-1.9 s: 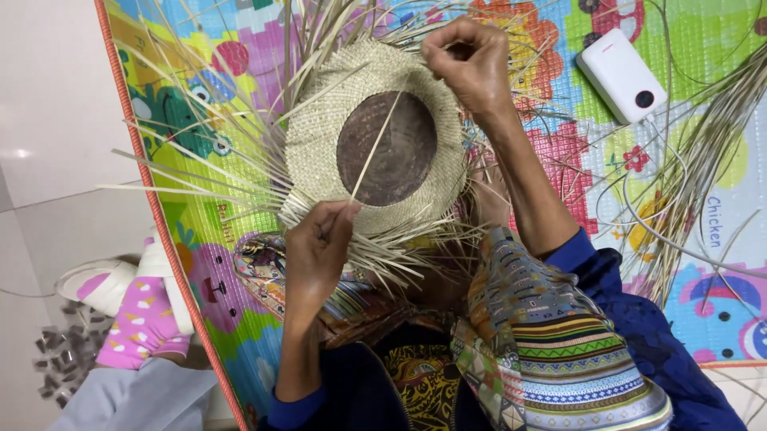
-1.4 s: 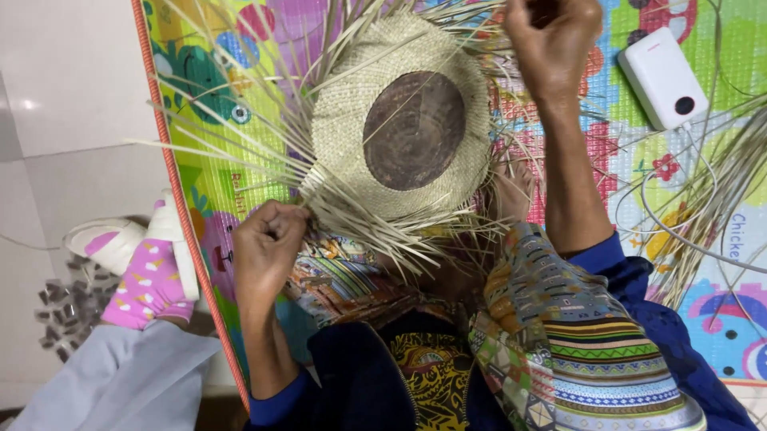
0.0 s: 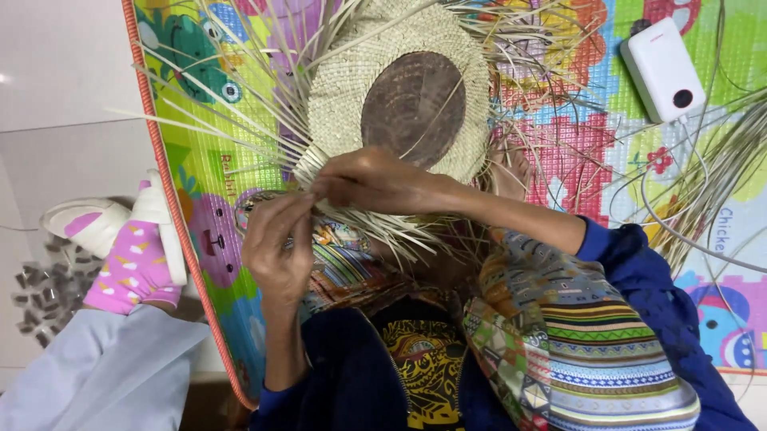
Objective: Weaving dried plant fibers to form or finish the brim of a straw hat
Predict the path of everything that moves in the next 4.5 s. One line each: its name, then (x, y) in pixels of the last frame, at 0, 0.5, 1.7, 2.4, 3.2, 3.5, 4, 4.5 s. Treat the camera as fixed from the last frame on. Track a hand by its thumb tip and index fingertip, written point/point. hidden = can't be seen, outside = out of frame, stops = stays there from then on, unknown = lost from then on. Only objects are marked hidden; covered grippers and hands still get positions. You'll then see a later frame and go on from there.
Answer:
long dried straw strand: (434, 120) (435, 124) (392, 97) (360, 101) (360, 104) (370, 99) (341, 107) (332, 104)
left hand: (302, 204)/(314, 199) (258, 200)/(255, 182) (270, 190)/(284, 183) (249, 213)/(258, 208) (271, 199)/(268, 195) (294, 175)/(291, 167) (297, 169)/(301, 177) (294, 169)/(294, 177)
right hand: (325, 190)/(323, 199) (340, 165)/(342, 162) (314, 147)/(321, 143) (310, 153)/(320, 150) (311, 151)/(321, 153) (309, 151)/(320, 151) (398, 30)/(402, 39) unknown

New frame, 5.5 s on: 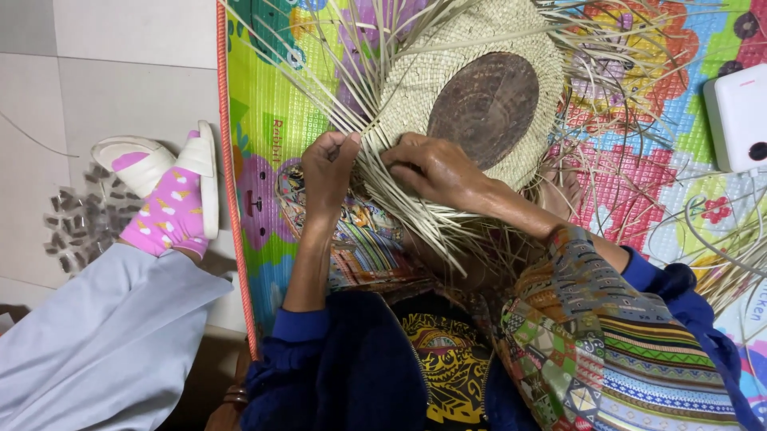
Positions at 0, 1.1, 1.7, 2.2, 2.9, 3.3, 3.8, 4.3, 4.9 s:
right hand: (395, 173)/(385, 164) (405, 160)/(389, 142) (404, 168)/(389, 153) (403, 172)/(397, 162) (382, 135)/(366, 135) (369, 141)/(362, 136) (355, 149)/(355, 132) (370, 150)/(357, 148) (360, 125)/(352, 124)

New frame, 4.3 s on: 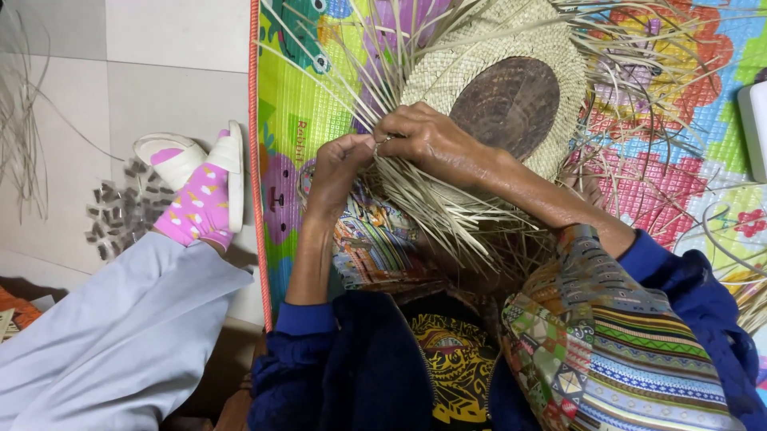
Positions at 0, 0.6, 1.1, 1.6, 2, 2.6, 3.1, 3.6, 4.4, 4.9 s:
left hand: (371, 144)/(379, 143) (376, 146)/(379, 148) (377, 142)/(376, 142) (379, 139)/(379, 152) (378, 140)/(380, 152) (373, 141)/(378, 143) (387, 140)/(382, 160) (382, 134)/(383, 134) (377, 138)/(387, 150) (382, 138)/(387, 154)
right hand: (387, 153)/(375, 150) (379, 129)/(371, 128) (387, 146)/(388, 143) (385, 140)/(381, 138) (378, 135)/(379, 123) (402, 156)/(397, 149) (384, 133)/(383, 130) (396, 136)/(393, 130) (409, 157)/(408, 152) (403, 153)/(402, 146)

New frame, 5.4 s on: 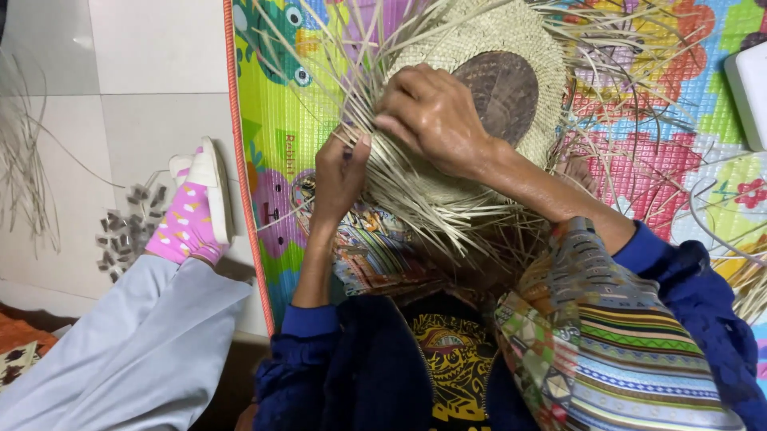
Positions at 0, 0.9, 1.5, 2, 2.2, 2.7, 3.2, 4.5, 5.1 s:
left hand: (365, 140)/(368, 153) (364, 131)/(370, 154) (365, 131)/(365, 159) (362, 135)/(362, 158) (366, 138)/(368, 148) (370, 138)/(373, 150) (357, 129)/(366, 132) (384, 136)/(378, 140) (387, 141)/(367, 141)
right hand: (374, 117)/(386, 111) (414, 173)/(427, 173) (438, 210)/(444, 229) (449, 224)/(459, 226) (479, 174)/(512, 192) (454, 181)/(484, 202) (397, 206)/(390, 202) (396, 152)/(385, 139) (395, 156)/(386, 136)

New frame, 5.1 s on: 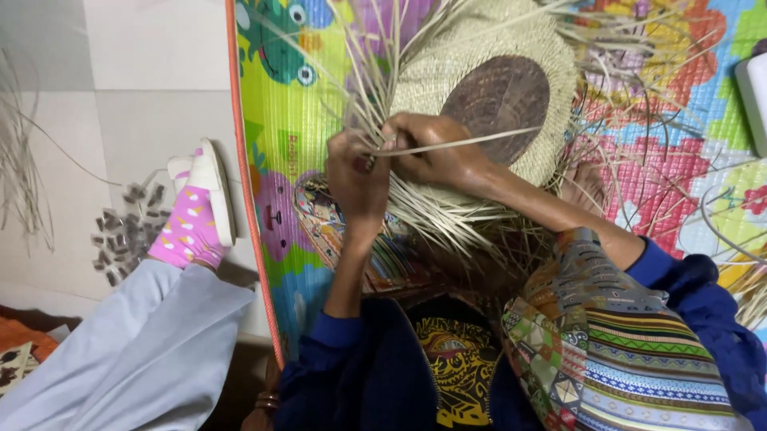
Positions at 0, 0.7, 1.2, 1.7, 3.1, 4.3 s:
woven straw hat on wooden form: (482, 105) (490, 119) (480, 114) (483, 115) (482, 114) (478, 111)
left hand: (389, 142)/(368, 142) (361, 173)/(370, 169) (352, 166)/(359, 166) (356, 163)/(364, 159) (362, 157)/(350, 137) (358, 157)/(353, 150)
right hand: (397, 156)/(388, 136) (350, 244)/(327, 228) (375, 149)/(377, 146) (364, 143)/(377, 145) (394, 167)/(398, 164) (354, 152)/(368, 145)

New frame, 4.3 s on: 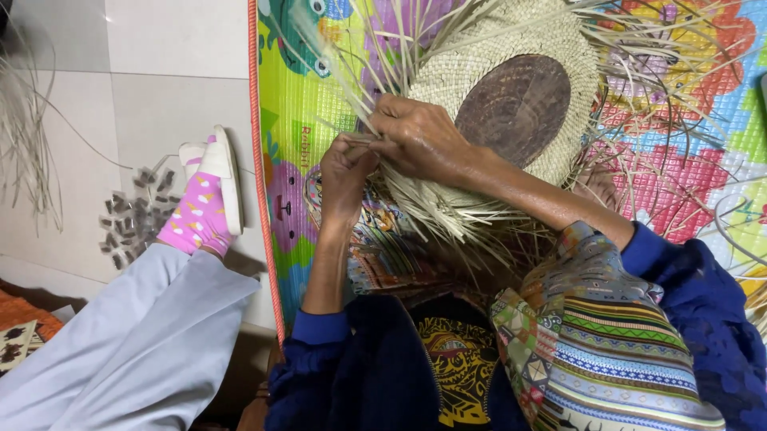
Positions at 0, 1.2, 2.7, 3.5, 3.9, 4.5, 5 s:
left hand: (376, 148)/(371, 141) (378, 145)/(375, 136) (380, 144)/(387, 144) (383, 135)/(379, 144) (379, 134)/(376, 141) (380, 133)/(378, 137) (384, 136)/(388, 140)
right hand: (372, 142)/(387, 137) (398, 140)/(392, 144) (376, 115)/(382, 121) (392, 122)/(394, 119) (394, 126)/(391, 117) (397, 144)/(395, 141) (421, 145)/(402, 129)

